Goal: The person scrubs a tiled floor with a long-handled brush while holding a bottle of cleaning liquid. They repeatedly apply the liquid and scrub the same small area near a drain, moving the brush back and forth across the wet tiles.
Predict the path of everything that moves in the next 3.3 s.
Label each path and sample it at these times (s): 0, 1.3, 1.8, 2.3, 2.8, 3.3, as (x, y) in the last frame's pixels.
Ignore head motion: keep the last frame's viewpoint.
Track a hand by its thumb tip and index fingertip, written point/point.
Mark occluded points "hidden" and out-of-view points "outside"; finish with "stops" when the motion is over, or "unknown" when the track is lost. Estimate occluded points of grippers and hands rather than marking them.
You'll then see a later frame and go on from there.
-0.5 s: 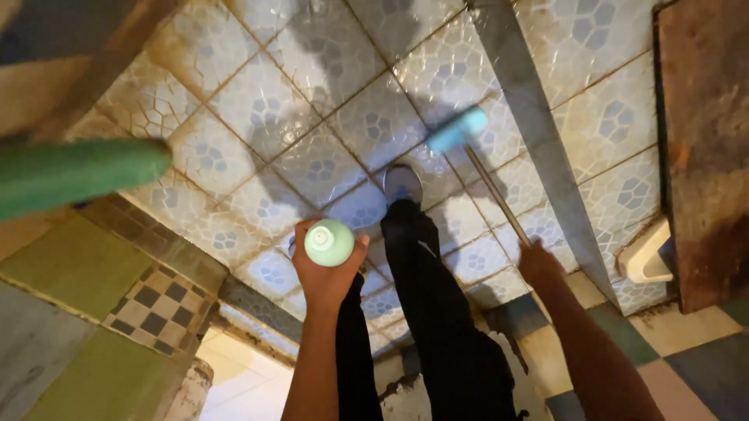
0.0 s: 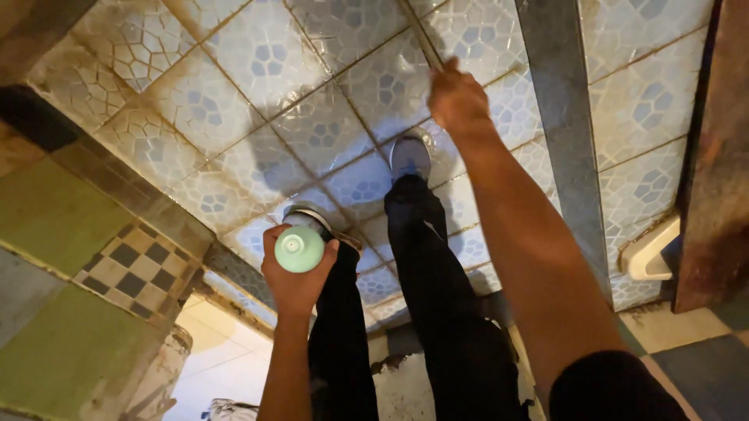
long-handled brush with turquoise head: (419, 32) (334, 174) (194, 131) (187, 163) (244, 65) (212, 86)
light green cleaner bottle: (298, 249) (229, 303) (213, 310) (189, 304) (201, 306) (217, 279)
left hand: (334, 242)/(292, 233) (251, 292)/(218, 292) (231, 297)/(205, 298) (209, 291)/(180, 293) (222, 296)/(192, 295) (244, 268)/(209, 268)
right hand: (435, 82)/(447, 83) (395, 245)/(408, 244) (233, 153)/(247, 146) (275, 209)/(280, 194) (336, 130)/(350, 113) (309, 156)/(313, 145)

